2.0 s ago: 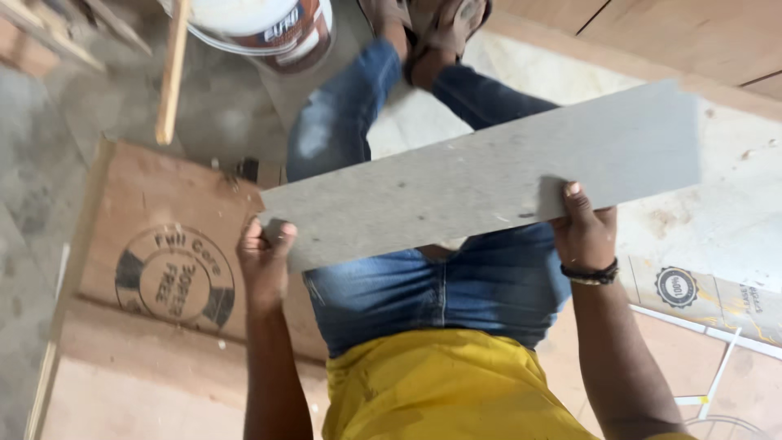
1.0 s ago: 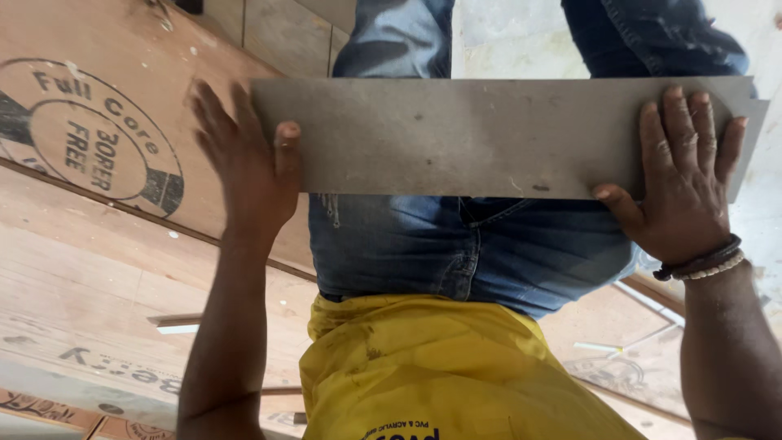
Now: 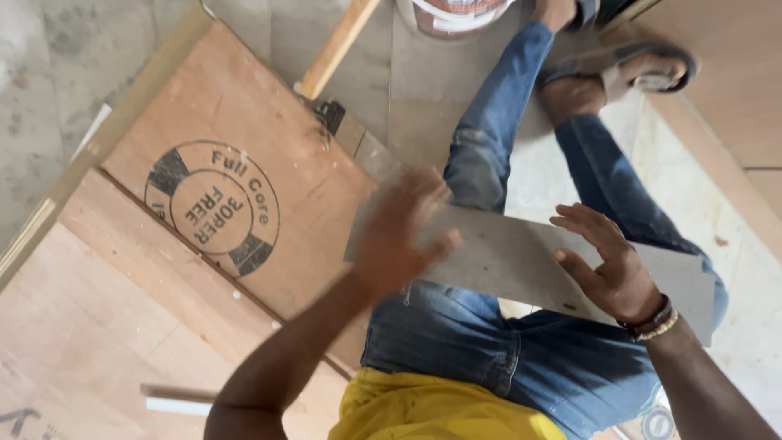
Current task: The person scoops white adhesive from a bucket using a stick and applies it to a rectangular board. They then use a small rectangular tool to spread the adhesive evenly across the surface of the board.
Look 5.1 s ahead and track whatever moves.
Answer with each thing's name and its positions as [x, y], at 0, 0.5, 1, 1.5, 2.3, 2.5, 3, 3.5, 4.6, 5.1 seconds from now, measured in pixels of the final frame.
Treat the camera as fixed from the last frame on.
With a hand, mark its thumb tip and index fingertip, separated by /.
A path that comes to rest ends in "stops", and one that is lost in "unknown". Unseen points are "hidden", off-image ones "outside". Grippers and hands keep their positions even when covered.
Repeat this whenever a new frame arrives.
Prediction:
grey rectangular laminate board: [528, 266] [528, 266] [528, 266] [528, 266] [528, 266] [528, 266] [528, 266] [528, 266] [519, 253] [515, 251]
wooden glue stick: [348, 31] outside [646, 97] [615, 189] [694, 223] [730, 226] [659, 17] outside outside outside
round white bucket lid: outside outside outside outside outside outside [253, 137] [262, 146] stops
left hand: [455, 237]/[442, 187] [415, 95]/[410, 100] [454, 67]/[458, 89] outside outside [291, 57]/[291, 37] [247, 215]/[244, 210] [246, 231]/[233, 231] [378, 224]/[347, 202] [376, 217]/[374, 211]
right hand: [555, 259]/[557, 219] [505, 217]/[506, 171] [613, 190]/[599, 181] [607, 279]/[595, 249] [646, 315]/[641, 280] [649, 332]/[675, 285] [622, 102]/[625, 72] outside [609, 14]/[588, 31] [614, 60]/[580, 73]

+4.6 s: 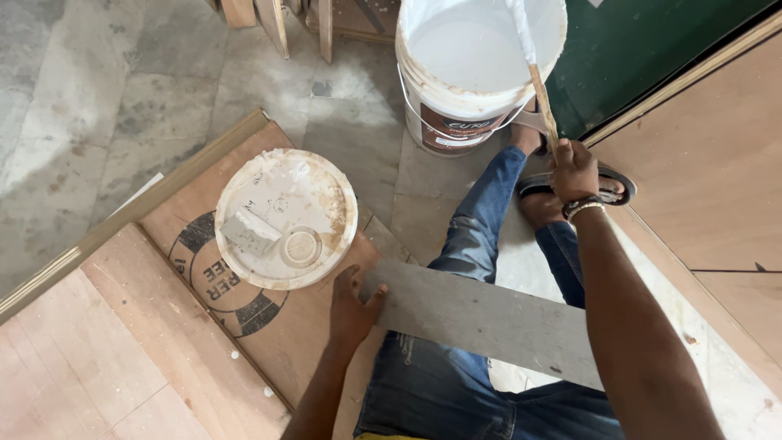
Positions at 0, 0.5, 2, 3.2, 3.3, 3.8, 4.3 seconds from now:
grey rectangular laminate board: [507, 325] [503, 323] [517, 318] [518, 307] [519, 305] stops
wooden glue stick: [538, 83] [547, 120] [563, 398] [620, 430] [622, 429] outside outside
left hand: [383, 289]/[356, 268] [383, 282]/[380, 278] [361, 280]/[374, 267] [396, 279]/[407, 272] [396, 279]/[407, 272] [398, 278]/[411, 272] [399, 277]/[414, 276]
right hand: [563, 143]/[550, 153] [570, 171]/[546, 179] outside outside outside outside outside

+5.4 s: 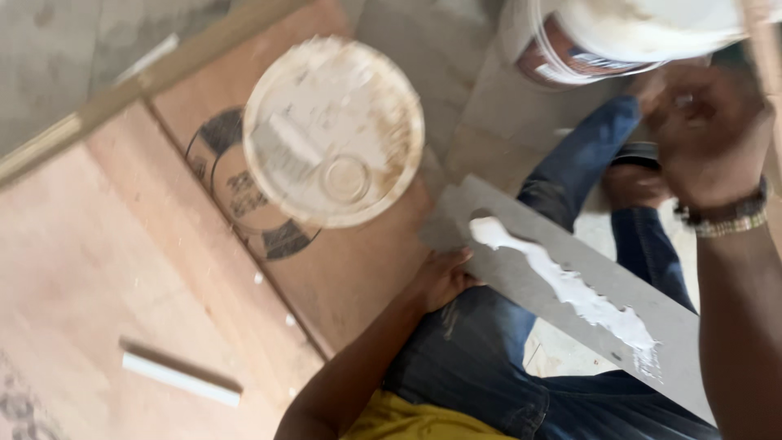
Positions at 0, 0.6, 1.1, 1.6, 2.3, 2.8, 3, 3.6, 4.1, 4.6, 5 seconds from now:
grey rectangular laminate board: [574, 293] [562, 272] [574, 283] [591, 276] [638, 281] [615, 269] [619, 264] [643, 251] [602, 218] [580, 198] [574, 196]
small rectangular spreader: [290, 147] [283, 145] [346, 146] [757, 396] outside [735, 437] [718, 429] [715, 406] [698, 349] [644, 343] [590, 326]
left hand: [465, 252]/[472, 236] [478, 239]/[488, 231] [461, 243]/[471, 238] [467, 222]/[489, 220] [542, 226]/[558, 213] [543, 188]/[521, 173] [564, 208]/[545, 193] [613, 274]/[615, 273] [589, 265]/[567, 277] [577, 254]/[578, 247] [567, 249]/[565, 239]
right hand: [658, 106]/[666, 80] [282, 191]/[284, 156] [337, 153]/[337, 146] outside outside/[752, 437] [767, 431]/[763, 423] [749, 424]/[742, 413] [731, 420]/[724, 403] [701, 364]/[721, 354] [665, 358]/[677, 340] [614, 340]/[608, 323]

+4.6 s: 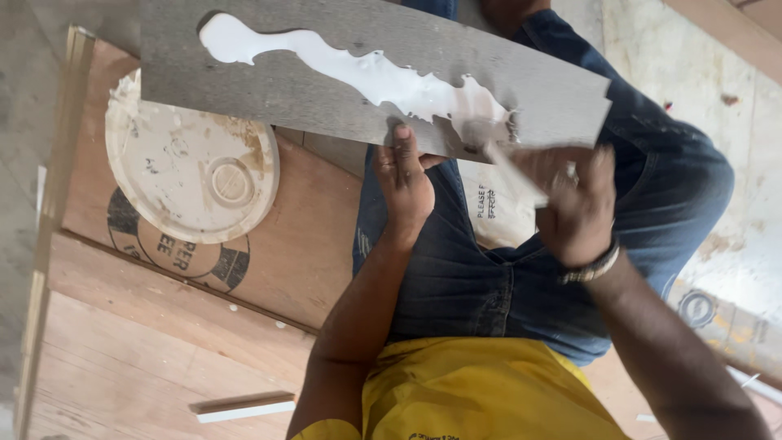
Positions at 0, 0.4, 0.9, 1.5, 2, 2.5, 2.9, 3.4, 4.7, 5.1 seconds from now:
grey rectangular laminate board: [373, 76] [370, 77] [362, 62] [394, 70] [399, 76] [386, 82] [384, 87] [387, 85] [355, 100] [344, 93]
small rectangular spreader: [519, 174] [476, 187] [475, 168] [463, 131] [485, 129] [558, 135] [437, 117] [519, 178] [421, 216] [453, 174]
left hand: [404, 131]/[420, 120] [393, 133]/[407, 120] [383, 135]/[396, 119] [364, 115]/[395, 112] [361, 104]/[383, 125] [349, 111]/[368, 139] [352, 119]/[372, 140] [366, 116]/[385, 125] [325, 149]/[352, 125] [332, 148]/[356, 120]
right hand: [542, 176]/[522, 154] [498, 187]/[467, 178] [483, 169]/[465, 158] [461, 154]/[434, 143] [482, 141]/[458, 139] [551, 153]/[535, 149] [449, 140]/[425, 131] [523, 181]/[501, 181] [427, 223]/[408, 209] [439, 184]/[429, 169]

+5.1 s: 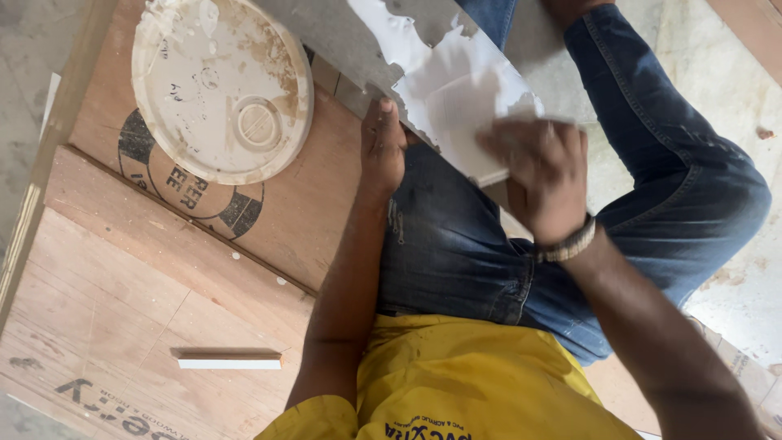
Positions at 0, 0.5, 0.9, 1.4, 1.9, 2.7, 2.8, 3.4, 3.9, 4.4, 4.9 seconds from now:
grey rectangular laminate board: [403, 46] [370, 42] [368, 36] [387, 42] [404, 55] [401, 54] [396, 54] [387, 64] [380, 64] [388, 54] [334, 30]
small rectangular spreader: [503, 149] [501, 128] [569, 148] [419, 86] [494, 169] [412, 92] [406, 115] [447, 205] [449, 242] [446, 133] [438, 217]
left hand: [381, 102]/[406, 80] [334, 88]/[368, 75] [337, 74]/[361, 72] [347, 65]/[366, 57] [357, 75]/[373, 55] [352, 73]/[359, 39] [347, 79]/[352, 49] [349, 92]/[351, 61] [360, 113]/[339, 68] [364, 102]/[355, 71] [301, 80]/[284, 51]
right hand: [485, 158]/[481, 139] [498, 146]/[482, 141] [581, 151]/[550, 155] [443, 85]/[420, 79] [502, 173]/[480, 171] [444, 88]/[411, 84] [429, 119]/[401, 113] [463, 210]/[440, 190] [467, 239]/[436, 228] [469, 147]/[442, 125] [452, 224]/[424, 207]

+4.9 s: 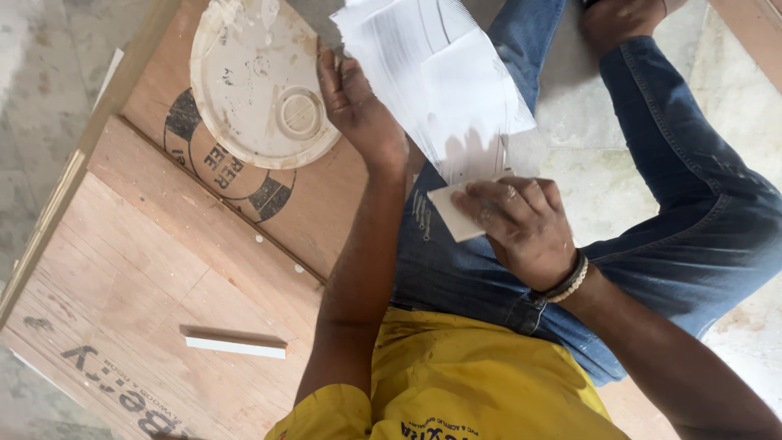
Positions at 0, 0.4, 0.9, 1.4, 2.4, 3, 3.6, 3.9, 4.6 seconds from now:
grey rectangular laminate board: [389, 24] [385, 8] [374, 4] [385, 2] [383, 10] [429, 10] outside outside outside
small rectangular spreader: [467, 208] [532, 194] [544, 161] [615, 154] [640, 178] [523, 116] [522, 205] [604, 182] [629, 171]
left hand: [352, 68]/[340, 40] [335, 52]/[325, 25] [326, 55]/[312, 23] [341, 45]/[328, 19] [336, 49]/[324, 22] [374, 34]/[362, 5] [328, 28]/outside [324, 45]/[292, 12] [322, 49]/[295, 20]
right hand: [479, 218]/[455, 196] [538, 194]/[526, 181] [539, 178]/[525, 164] [630, 166]/[617, 149] [653, 179]/[647, 156] [535, 129]/[524, 108] [537, 209]/[518, 197] [578, 195]/[599, 173] [605, 177]/[603, 162]

